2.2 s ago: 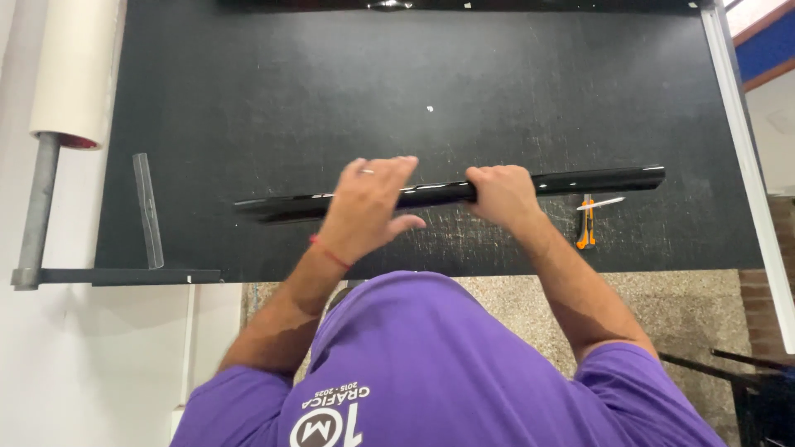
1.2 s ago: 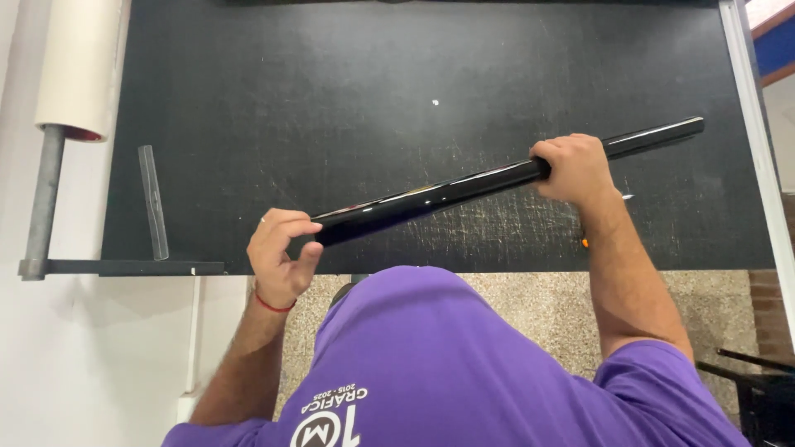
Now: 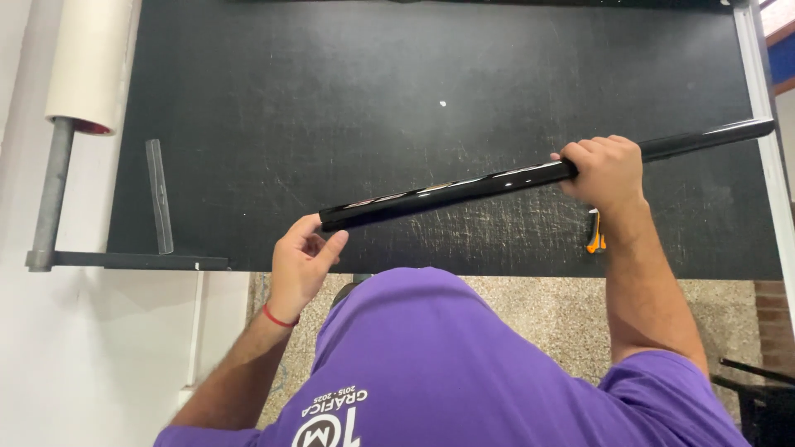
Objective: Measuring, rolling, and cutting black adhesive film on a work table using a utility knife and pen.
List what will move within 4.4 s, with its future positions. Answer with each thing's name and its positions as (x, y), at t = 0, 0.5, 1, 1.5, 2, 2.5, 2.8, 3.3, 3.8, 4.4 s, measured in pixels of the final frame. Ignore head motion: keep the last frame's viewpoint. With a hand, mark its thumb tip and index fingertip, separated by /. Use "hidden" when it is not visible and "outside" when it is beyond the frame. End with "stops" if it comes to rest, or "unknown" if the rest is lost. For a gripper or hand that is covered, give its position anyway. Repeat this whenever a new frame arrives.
rolled glossy black film: (544, 174) (522, 190) (559, 175) (540, 195) (540, 189) (555, 178) (540, 183) (529, 190) (470, 215) (460, 248)
left hand: (344, 234)/(337, 220) (337, 241)/(339, 241) (337, 217)/(320, 216) (326, 228)/(340, 237) (335, 221)/(337, 228) (334, 225)/(329, 234) (309, 197)/(332, 194) (362, 200)/(341, 170) (450, 228)/(447, 207) (446, 264)/(449, 209)
right hand: (564, 174)/(570, 159) (555, 195)/(560, 174) (566, 143)/(586, 172) (572, 195)/(585, 192) (563, 186)/(574, 182) (552, 153)/(580, 178) (549, 192)/(553, 175) (534, 206)/(534, 188) (472, 236)/(475, 213) (489, 264)/(483, 251)

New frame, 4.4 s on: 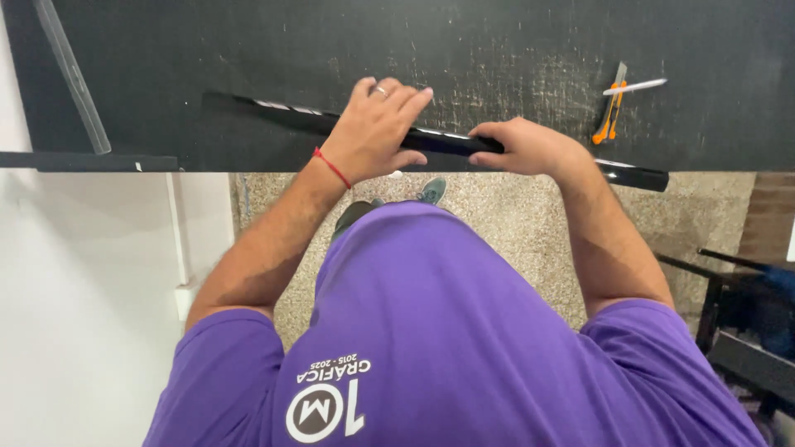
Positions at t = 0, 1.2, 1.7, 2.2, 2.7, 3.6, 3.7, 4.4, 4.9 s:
rolled glossy black film: (441, 142) (498, 154) (481, 155) (478, 152) (521, 171) (544, 206) (541, 205) (518, 191) (504, 183)
small piece of white masking tape: (395, 175) (401, 166) (509, 204) (525, 202) (541, 201) (543, 239) (540, 238) (525, 220) (547, 247)
left hand: (425, 162)/(428, 91) (396, 166)/(399, 163) (513, 194)/(507, 193) (512, 194)/(500, 197) (500, 202)/(525, 198) (543, 231)/(548, 207) (536, 230)/(541, 210) (520, 218)/(520, 197) (557, 234)/(545, 223)
right hand: (473, 161)/(469, 145) (508, 186)/(500, 187) (500, 194)/(498, 203) (504, 199)/(501, 209) (534, 198)/(521, 203) (553, 228)/(570, 212) (555, 227)/(571, 215) (525, 269)/(539, 220) (527, 263)/(516, 225)

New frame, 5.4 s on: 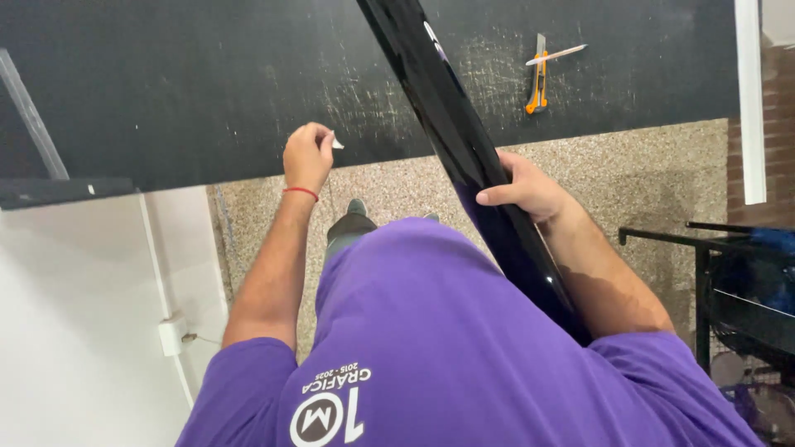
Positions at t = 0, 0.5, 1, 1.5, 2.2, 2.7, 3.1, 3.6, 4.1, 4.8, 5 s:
rolled glossy black film: (465, 147) (419, 102) (288, 29) (287, 54) (251, 64) (254, 62) (357, 100) (366, 112) (406, 130) (435, 128) (446, 129)
small piece of white masking tape: (335, 143) (318, 147) stops
left hand: (331, 135)/(327, 136) (405, 140)/(395, 87) (313, 18)/(320, 16) (252, 11)/(269, 30) (166, 29)/(191, 7) (274, 60)/(251, 37) (396, 115)/(390, 89) (382, 116)/(369, 103) (200, 47)/outside (251, 71)/(241, 40) (263, 51)/(252, 42)
right hand: (473, 204)/(469, 172) (415, 164)/(442, 125) (402, 191)/(420, 163) (498, 218)/(506, 205) (488, 242)/(490, 218) (509, 189)/(510, 165) (401, 182)/(409, 183) (388, 183)/(394, 167) (467, 208)/(470, 198) (499, 173)/(506, 163) (492, 163)/(508, 150)

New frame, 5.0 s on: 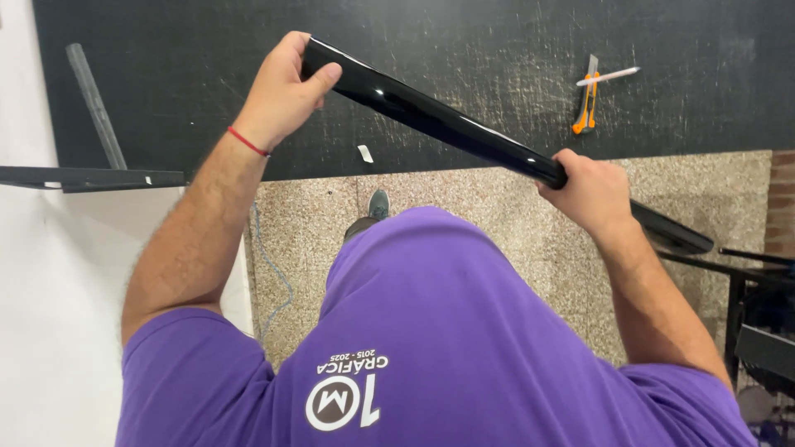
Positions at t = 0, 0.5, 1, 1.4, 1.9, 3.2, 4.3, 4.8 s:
rolled glossy black film: (503, 150) (498, 167) (569, 173) (613, 209) (619, 255) (606, 432) (641, 398) (643, 404)
small piece of white masking tape: (365, 154) (365, 154) (376, 150) (625, 235) (615, 279) outside outside outside
left hand: (337, 68)/(327, 59) (331, 53)/(313, 42) (363, 151)/(362, 150) (608, 237)/(600, 227) (615, 274)/(616, 254) outside (638, 436)/(675, 414) (633, 441)/(675, 416)
right hand: (541, 184)/(558, 173) (532, 204)/(534, 196) (539, 223)/(548, 216) (569, 242)/(582, 238) (560, 279)/(571, 284) outside (666, 431)/(670, 441) (687, 444)/outside

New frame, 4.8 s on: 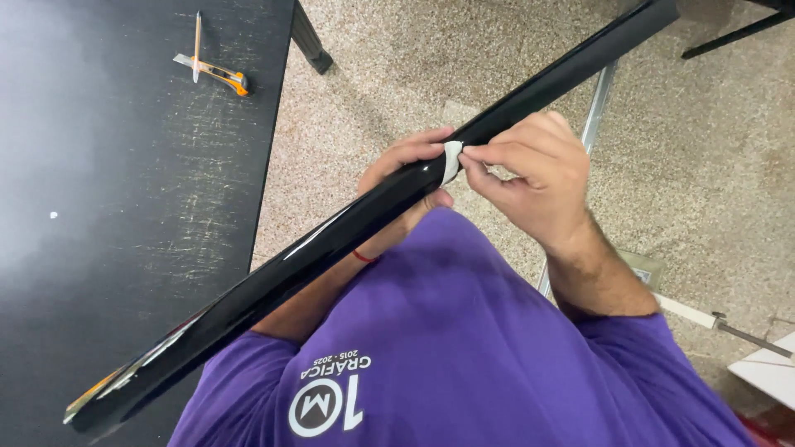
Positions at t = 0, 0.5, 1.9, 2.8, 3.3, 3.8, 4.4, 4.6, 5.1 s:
rolled glossy black film: (420, 176) (427, 177) (421, 195) (408, 180) (419, 179) (291, 199) (137, 246) (97, 245) (64, 254)
small piece of white masking tape: (452, 160) (458, 160) (451, 177) (438, 156) (446, 158) (319, 181) (160, 216) (113, 210) (57, 213)
orange ballpoint pen with clear cap: (196, 47) (196, 47) (196, 47) (196, 47) (196, 47) (196, 47) (196, 47) (196, 47) (115, 69)
left hand: (457, 198)/(440, 148) (463, 201)/(450, 152) (459, 211)/(432, 165) (419, 209)/(417, 150) (438, 207)/(423, 150) (327, 194)/(296, 173) (168, 229)/(143, 218) (116, 221)/(97, 210) (67, 214)/(49, 226)
right hand: (466, 148)/(468, 156) (469, 150)/(472, 154) (458, 182)/(463, 184) (449, 160)/(457, 169) (471, 126)/(478, 123) (377, 169)/(349, 143) outside outside outside

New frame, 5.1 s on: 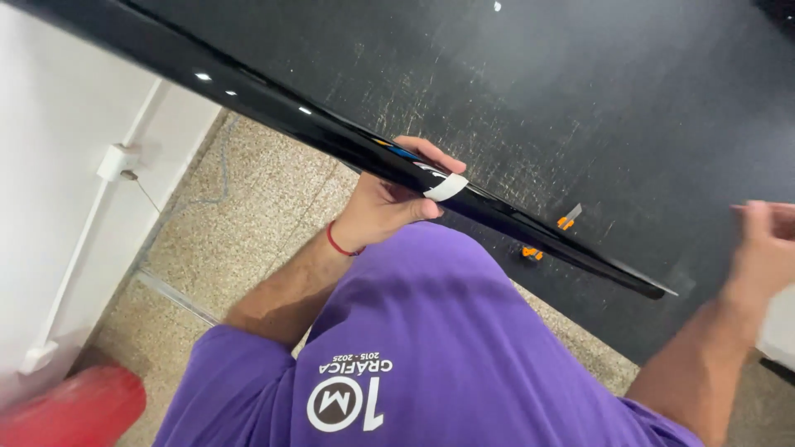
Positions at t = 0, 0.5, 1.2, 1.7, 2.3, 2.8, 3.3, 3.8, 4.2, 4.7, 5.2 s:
rolled glossy black film: (407, 170) (406, 179) (408, 180) (413, 187) (410, 193) (405, 200) (401, 206) stops
small piece of white masking tape: (447, 187) (455, 191) (457, 192) (460, 197) (459, 202) (454, 208) (454, 213) stops
orange ballpoint pen with clear cap: (560, 242) (534, 293) (509, 286) (514, 300) (514, 297) (531, 304) (532, 297) (529, 287) (536, 284) (547, 272) (571, 281)
left hand: (441, 208)/(441, 161) (448, 218)/(440, 162) (452, 219)/(447, 161) (451, 221)/(446, 167) (447, 223)/(441, 171) (443, 229)/(436, 180) (442, 233)/(434, 186) (444, 237)/(435, 189) (445, 236)/(437, 187) (446, 241)/(439, 194) (441, 234)/(433, 187)
right hand: (755, 202)/(749, 212) (459, 218)/(464, 222) (460, 207)/(470, 220) (464, 215)/(475, 232) (464, 210)/(469, 231) (475, 218)/(486, 236) (467, 219)/(481, 234) (466, 217)/(480, 231) (471, 218)/(486, 231) (470, 216)/(489, 226) (512, 268)/(542, 207)

